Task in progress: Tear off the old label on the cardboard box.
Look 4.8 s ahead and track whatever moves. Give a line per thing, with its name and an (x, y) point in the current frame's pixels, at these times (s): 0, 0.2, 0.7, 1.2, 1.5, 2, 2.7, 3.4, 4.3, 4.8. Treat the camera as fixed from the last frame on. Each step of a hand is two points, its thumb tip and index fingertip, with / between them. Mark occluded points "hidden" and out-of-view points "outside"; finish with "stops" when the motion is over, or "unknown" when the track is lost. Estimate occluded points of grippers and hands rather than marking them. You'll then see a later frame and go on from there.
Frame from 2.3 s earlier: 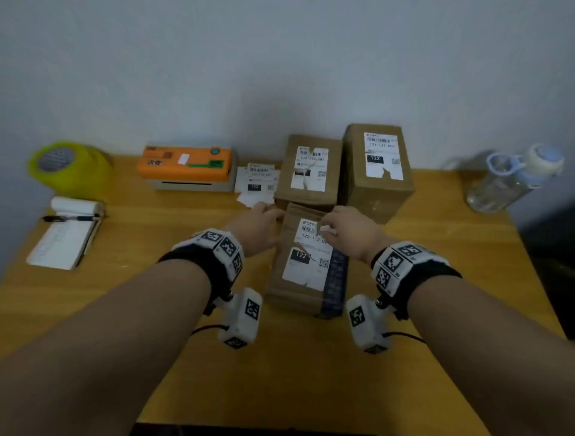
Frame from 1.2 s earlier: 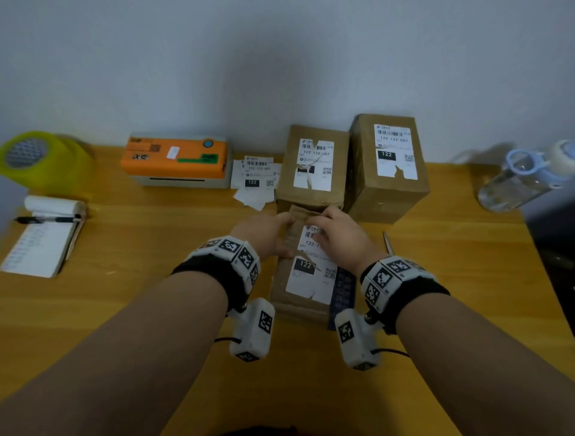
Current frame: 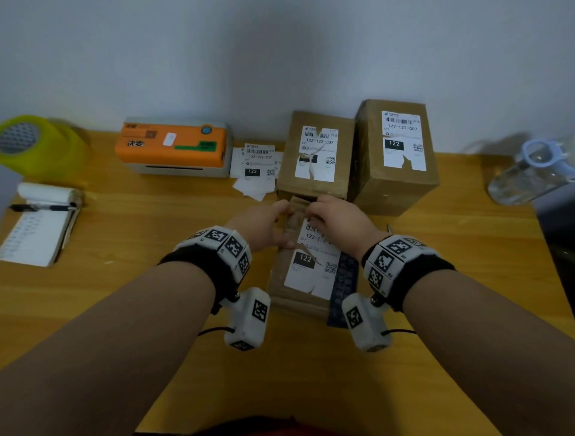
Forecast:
cardboard box with blue tape: (314, 261) (312, 261) (312, 262) (313, 262) (314, 262) (316, 264) (311, 262) (324, 269) (300, 262) (299, 261)
old torn shipping label: (314, 258) (314, 259) (314, 259) (314, 260) (315, 260) (314, 266) (310, 267) (324, 269) (295, 262) (293, 262)
left hand: (293, 246)/(290, 215) (293, 247)/(289, 215) (294, 244)/(291, 213) (294, 244)/(292, 214) (293, 243)/(291, 217) (293, 243)/(291, 215) (287, 241)/(286, 207) (334, 257)/(331, 234) (299, 242)/(293, 233) (301, 244)/(303, 216)
right hand: (311, 217)/(304, 216) (311, 216)/(306, 217) (318, 222)/(309, 219) (309, 219)/(308, 220) (309, 218)/(308, 218) (323, 230)/(318, 230) (327, 234)/(326, 232) (335, 234)/(333, 233) (319, 229)/(308, 214) (307, 219)/(310, 216)

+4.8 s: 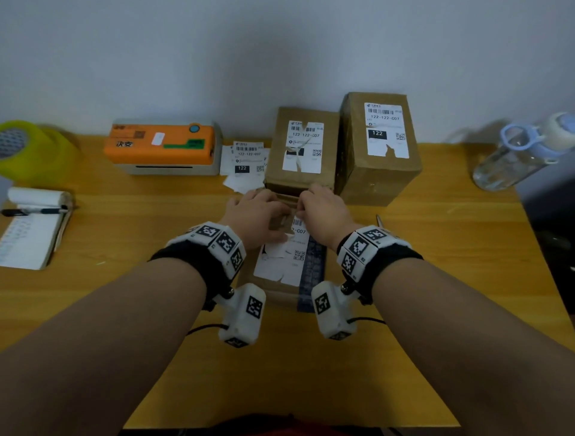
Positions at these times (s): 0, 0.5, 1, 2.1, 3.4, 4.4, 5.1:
cardboard box with blue tape: (289, 252) (290, 253) (288, 253) (286, 256) (266, 241) stops
old torn shipping label: (284, 253) (284, 255) (284, 258) (287, 259) (242, 232) stops
left hand: (290, 234)/(292, 207) (290, 234)/(292, 207) (289, 236)/(293, 205) (267, 283)/(251, 250) (229, 257)/(219, 203) (224, 261)/(218, 208) (223, 260)/(219, 212)
right hand: (296, 210)/(298, 207) (302, 225)/(300, 200) (298, 224)/(306, 228) (301, 260)/(295, 237) (239, 245)/(225, 240) (222, 250)/(244, 229) (231, 252)/(240, 237)

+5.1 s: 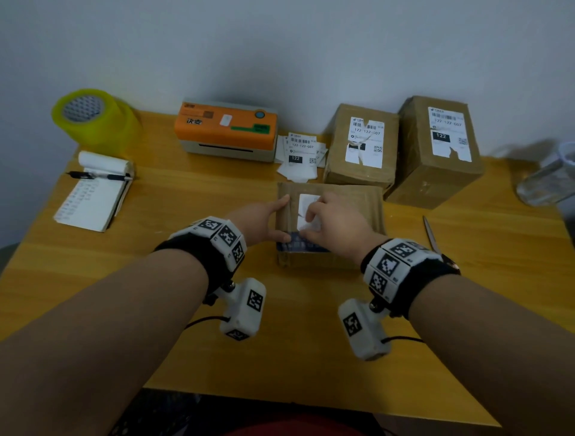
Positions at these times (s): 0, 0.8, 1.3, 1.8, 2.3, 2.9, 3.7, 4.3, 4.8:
old torn shipping label: (309, 216) (340, 211) (309, 219) (343, 209) (344, 206) (343, 207) (352, 208) (334, 215) (354, 215)
left hand: (289, 237)/(285, 193) (289, 240)/(286, 199) (292, 239)/(287, 196) (291, 239)/(286, 197) (291, 239)/(289, 198) (292, 239)/(288, 198) (291, 241)/(294, 189) (294, 241)/(297, 190) (296, 237)/(299, 188)
right hand: (300, 231)/(306, 218) (288, 228)/(296, 208) (306, 221)/(313, 216) (296, 222)/(302, 217) (299, 222)/(305, 223) (305, 223)/(306, 221) (308, 218)/(309, 213) (340, 205)/(339, 212) (368, 200)/(346, 193)

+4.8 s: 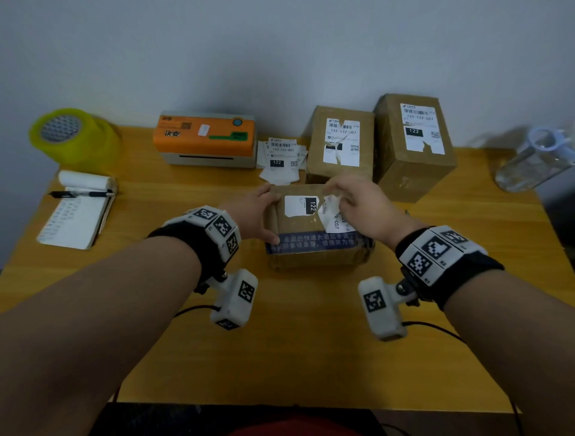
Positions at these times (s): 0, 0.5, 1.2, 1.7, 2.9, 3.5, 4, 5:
old torn shipping label: (334, 215) (330, 227) (330, 227) (338, 227) (310, 193) (243, 237) stops
left hand: (278, 241)/(278, 192) (280, 214)/(274, 180) (278, 216)/(273, 182) (280, 216)/(276, 183) (308, 189)/(306, 184) (242, 236)/(230, 226) (266, 195)/(267, 189) (239, 232)/(232, 240)
right hand: (344, 199)/(322, 195) (295, 200)/(281, 188) (293, 201)/(282, 195) (299, 215)/(299, 209) (296, 205)/(303, 181) (330, 210)/(332, 211) (334, 198)/(333, 202) (303, 202)/(291, 191)

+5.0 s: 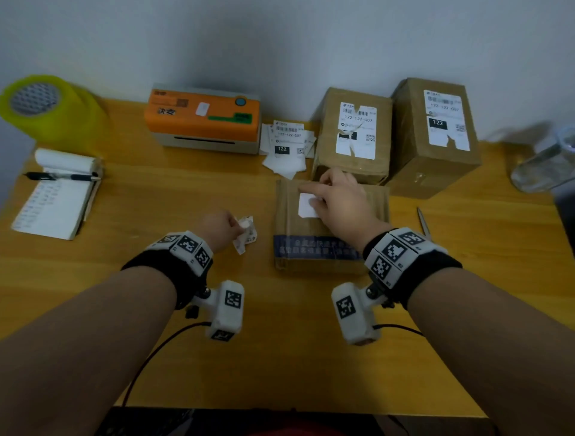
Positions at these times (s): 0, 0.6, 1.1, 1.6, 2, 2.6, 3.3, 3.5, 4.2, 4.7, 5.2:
small white scrap of old label: (309, 206) (309, 206) (309, 206) (308, 207) (309, 208) (305, 208) (309, 207) (307, 207) (310, 209) (317, 211) (330, 214)
left hand: (240, 226)/(232, 235) (241, 228)/(234, 227) (294, 217)/(292, 178) stops
right hand: (313, 197)/(300, 184) (308, 198)/(300, 191) (309, 202)/(297, 188) (308, 199)/(306, 199) (305, 195)/(301, 195) (300, 187)/(294, 181) (305, 196)/(299, 191) (300, 191)/(300, 192) (306, 199)/(304, 194) (320, 212)/(320, 213) (342, 217)/(343, 217)

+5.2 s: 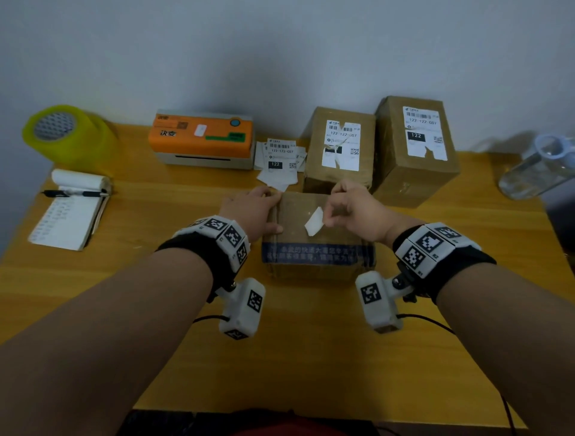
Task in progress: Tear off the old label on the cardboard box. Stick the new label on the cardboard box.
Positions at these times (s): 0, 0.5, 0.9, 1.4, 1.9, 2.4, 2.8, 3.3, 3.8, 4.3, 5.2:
small white scrap of old label: (314, 221) (322, 229) (320, 211) (236, 228) hidden hidden hidden hidden hidden hidden hidden
new white shipping label: (281, 160) (281, 160) (281, 160) (281, 160) (281, 160) (281, 160) (282, 157) (277, 164) (274, 166) (270, 154) (303, 126)
new white shipping label: hidden hidden hidden hidden hidden hidden hidden hidden hidden (274, 170) (278, 133)
left hand: (284, 226)/(280, 189) (284, 226)/(280, 189) (289, 201)/(288, 199) (224, 223)/(219, 229) (233, 242)/(215, 222) (254, 182)/(251, 173) (272, 186)/(282, 159) (270, 189)/(273, 173) (265, 179)/(271, 174) (269, 148)/(269, 140) (271, 134)/(273, 142)
right hand: (325, 224)/(326, 224) (330, 231)/(332, 230) (321, 216)/(324, 199) (272, 205)/(266, 177) (296, 181)/(291, 160) (321, 159)/(317, 149) (320, 136)/(314, 130) (316, 145)/(309, 141) (317, 155)/(309, 151) (320, 149)/(315, 142) (311, 133)/(306, 144)

